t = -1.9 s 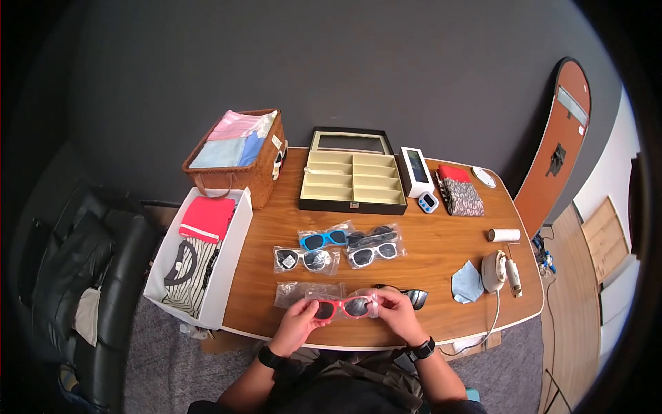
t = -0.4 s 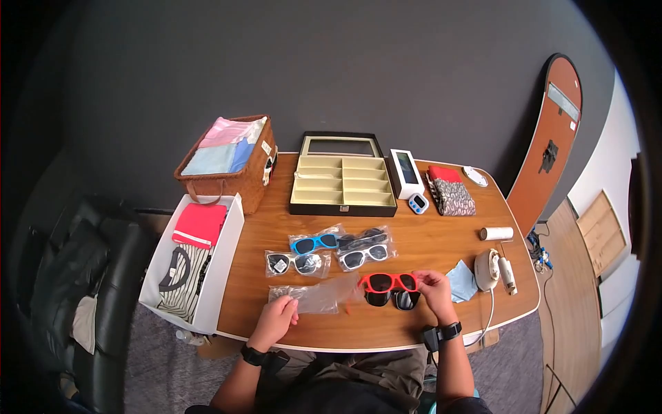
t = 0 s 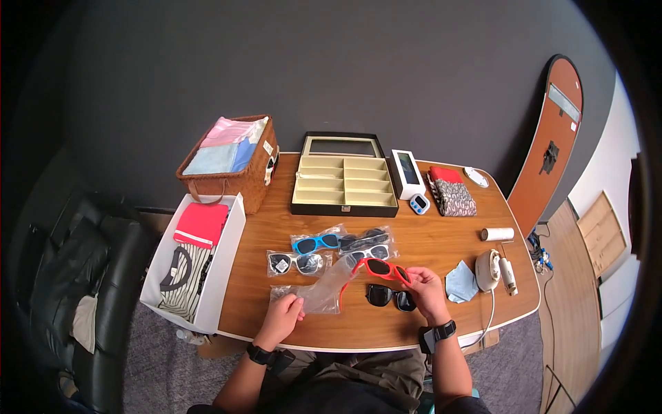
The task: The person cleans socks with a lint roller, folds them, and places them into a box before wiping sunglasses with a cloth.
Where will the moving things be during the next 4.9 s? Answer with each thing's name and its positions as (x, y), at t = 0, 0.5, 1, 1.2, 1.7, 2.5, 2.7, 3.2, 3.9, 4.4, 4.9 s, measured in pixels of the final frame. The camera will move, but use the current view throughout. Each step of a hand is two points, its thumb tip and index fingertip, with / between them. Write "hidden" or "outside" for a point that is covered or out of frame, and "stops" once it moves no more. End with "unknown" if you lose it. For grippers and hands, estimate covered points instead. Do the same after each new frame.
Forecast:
red sunglasses: (387, 270) (388, 254) (436, 228) (432, 256) (393, 280) stops
clear plastic sleeve: (329, 284) (330, 280) (320, 297) (317, 301) (317, 309) (324, 305) (330, 303) (337, 307) (337, 307) (337, 308) (314, 303)
left hand: (301, 300)/(300, 309) (298, 299)/(304, 311) (288, 303)/(290, 312) (286, 305)/(282, 306) (289, 301)/(282, 292) (286, 317)/(290, 313) (293, 324)/(289, 315) (298, 330)/(288, 316) (302, 327)/(295, 312) (306, 324)/(299, 309) (290, 311)/(284, 295)
right hand: (408, 278)/(408, 270) (416, 277)/(415, 269) (455, 265)/(457, 258) (456, 263)/(459, 257) (417, 281)/(415, 275) (367, 310)/(364, 290) (371, 314)/(375, 290) (376, 311)/(375, 300) (382, 301)/(374, 306) (382, 301)/(370, 302) (403, 265)/(402, 261)

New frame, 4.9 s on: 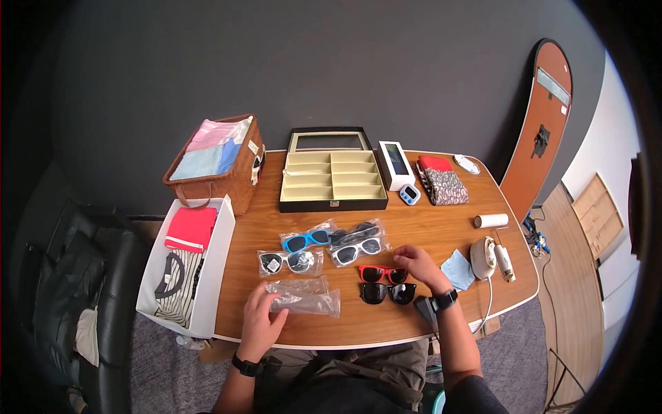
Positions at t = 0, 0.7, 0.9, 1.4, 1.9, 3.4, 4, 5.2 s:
white sunglasses: (358, 249) (359, 248) (340, 261) (326, 296) (326, 308) (404, 255) stops
off-white sunglasses: (287, 262) (287, 262) (287, 262) (287, 262) (287, 262) (285, 263) (303, 272) (342, 316)
clear plastic sleeve: (360, 249) (363, 247) (347, 262) (333, 295) (331, 307) (279, 328) stops
clear plastic sleeve with label: (291, 263) (291, 263) (291, 263) (291, 263) (291, 263) (291, 263) (309, 271) (347, 315)
left hand: (284, 311)/(276, 295) (317, 312)/(311, 291) (307, 291)/(316, 284) (292, 295)/(305, 292) (293, 305)/(308, 305) (277, 273)/(264, 252) (276, 280)/(275, 274) (299, 307)/(306, 310)
right hand: (396, 257)/(394, 253) (391, 234)/(388, 238) (392, 260)/(391, 263) (376, 288)/(371, 283) (365, 302)/(359, 292) (429, 267)/(428, 256) (381, 294)/(377, 285) (375, 312)/(372, 301)

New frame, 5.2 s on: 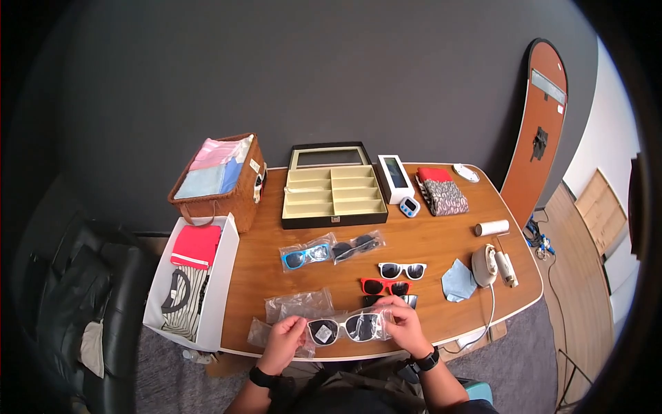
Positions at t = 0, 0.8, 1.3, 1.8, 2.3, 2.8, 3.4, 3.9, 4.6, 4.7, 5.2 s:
off-white sunglasses: (343, 328) (393, 297) (405, 273) (387, 272) stops
blue sunglasses: (306, 256) (306, 256) (306, 256) (303, 253) (314, 304) (319, 322) (325, 326) (348, 325) (387, 298) stops
dark sunglasses: (355, 246) (355, 246) (355, 246) (355, 246) (355, 246) (355, 246) (355, 246) (355, 246) (355, 246) (353, 250) (343, 239)
clear plastic sleeve with label: (349, 327) (322, 309) (306, 303) stops
clear plastic sleeve: (308, 254) (308, 254) (308, 254) (304, 250) (319, 301) (325, 320) (331, 323) (328, 324) (289, 300) stops
clear plastic sleeve: (358, 245) (358, 245) (358, 245) (358, 245) (358, 245) (358, 245) (358, 245) (358, 245) (358, 245) (356, 248) (347, 238)
left hand: (302, 321)/(310, 323) (296, 319)/(289, 300) (283, 282)/(271, 265) (279, 250)/(277, 252) (277, 292)/(278, 293) (283, 314)/(284, 314) (292, 317)/(292, 316) (289, 317)/(291, 318) (331, 269)/(317, 268) (338, 263)/(321, 271) (322, 245)/(319, 247)
right hand: (376, 323)/(373, 313) (421, 294)/(420, 286) (432, 279)/(430, 270) (432, 287)/(430, 276) (376, 304)/(371, 291) (366, 310)/(367, 307) (361, 321)/(356, 310) (384, 319)/(381, 310) (422, 292)/(421, 283) stops

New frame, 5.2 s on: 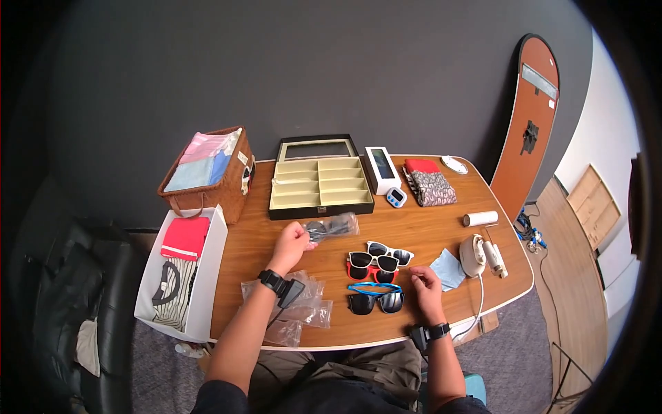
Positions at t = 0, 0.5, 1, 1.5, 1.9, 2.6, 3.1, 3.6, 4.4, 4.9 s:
dark sunglasses: (329, 228) (343, 295) (340, 308) (337, 300) (337, 303) (337, 307) (392, 291) (383, 274) (369, 282) (369, 282)
clear plastic sleeve: (332, 227) (343, 296) (342, 307) (337, 300) (337, 303) (331, 308) (327, 307) (297, 284) (306, 287) (308, 301)
left hand: (308, 234)/(305, 237) (305, 316)/(300, 318) (301, 326)/(295, 327) (298, 323)/(292, 324) (302, 325)/(297, 328) (301, 327)/(295, 329) (289, 322)/(283, 325) (267, 307)/(259, 313) (275, 313)/(267, 316) (270, 310)/(264, 304)
right hand: (412, 278)/(410, 271) (385, 280)/(375, 275) (380, 292)/(375, 285) (370, 308)/(373, 294) (370, 300)/(376, 294) (363, 302)/(360, 301) (416, 285)/(414, 276) (409, 275)/(408, 271) (405, 274)/(403, 267) (345, 315)/(340, 307)

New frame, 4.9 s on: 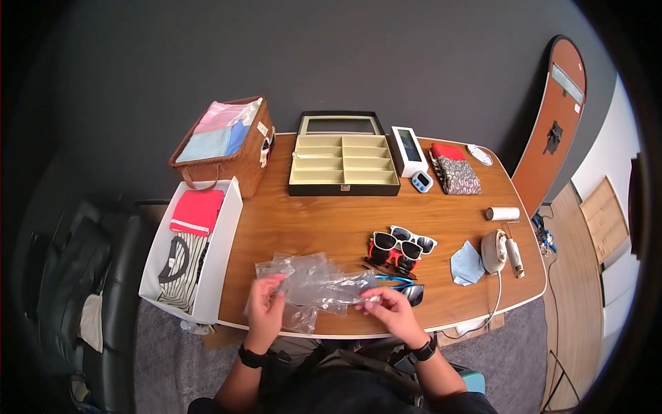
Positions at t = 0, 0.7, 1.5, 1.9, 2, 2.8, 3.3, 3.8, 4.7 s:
clear plastic sleeve: (289, 316) (289, 316) (256, 291) (256, 293) (260, 292) (259, 291) (261, 291) (263, 289) (275, 293)
clear plastic sleeve: (331, 289) (314, 293) (309, 296) (311, 295) (314, 296) (314, 298) (316, 300) (320, 301) (475, 214)
left hand: (286, 295)/(280, 288) (253, 267)/(250, 253) (293, 306)/(280, 283) (295, 306)/(279, 283) (311, 312)/(302, 287) (291, 307)/(283, 284) (289, 300)/(273, 283) (289, 298)/(279, 293) (288, 306)/(283, 293)
right hand: (367, 305)/(362, 295) (346, 311)/(342, 298) (310, 325)/(319, 290) (309, 325)/(319, 290) (310, 325)/(319, 290) (308, 328)/(321, 294) (327, 333)/(345, 300) (327, 333)/(341, 301) (472, 220)/(469, 202)

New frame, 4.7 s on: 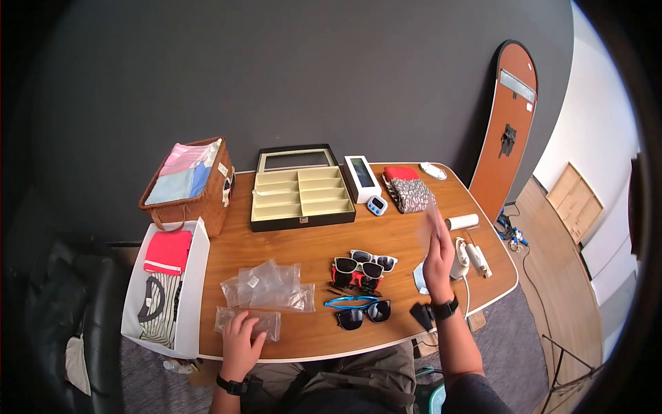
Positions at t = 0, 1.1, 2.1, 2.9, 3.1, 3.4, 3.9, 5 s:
clear plastic sleeve: (248, 323) (276, 327) (271, 329) (299, 353) (349, 294) (408, 214) (400, 236) (394, 239)
clear plastic sleeve: (251, 280) (251, 280) (251, 280) (251, 280) (251, 280) (251, 280) (251, 280) (281, 328)
clear plastic sleeve: (427, 228) (398, 238) stops
left hand: (263, 334)/(256, 322) (270, 342)/(256, 321) (254, 343)/(243, 320) (242, 340)/(226, 317) (243, 340)/(226, 317) (244, 340)/(227, 317) (246, 339)/(229, 318) (272, 353)/(269, 332)
right hand: (424, 233)/(419, 218) (289, 363)/(289, 328) (272, 366)/(272, 324) (305, 363)/(295, 349) (366, 301)/(357, 300) (416, 229)/(412, 213) (393, 248)/(396, 232) (285, 361)/(286, 325)

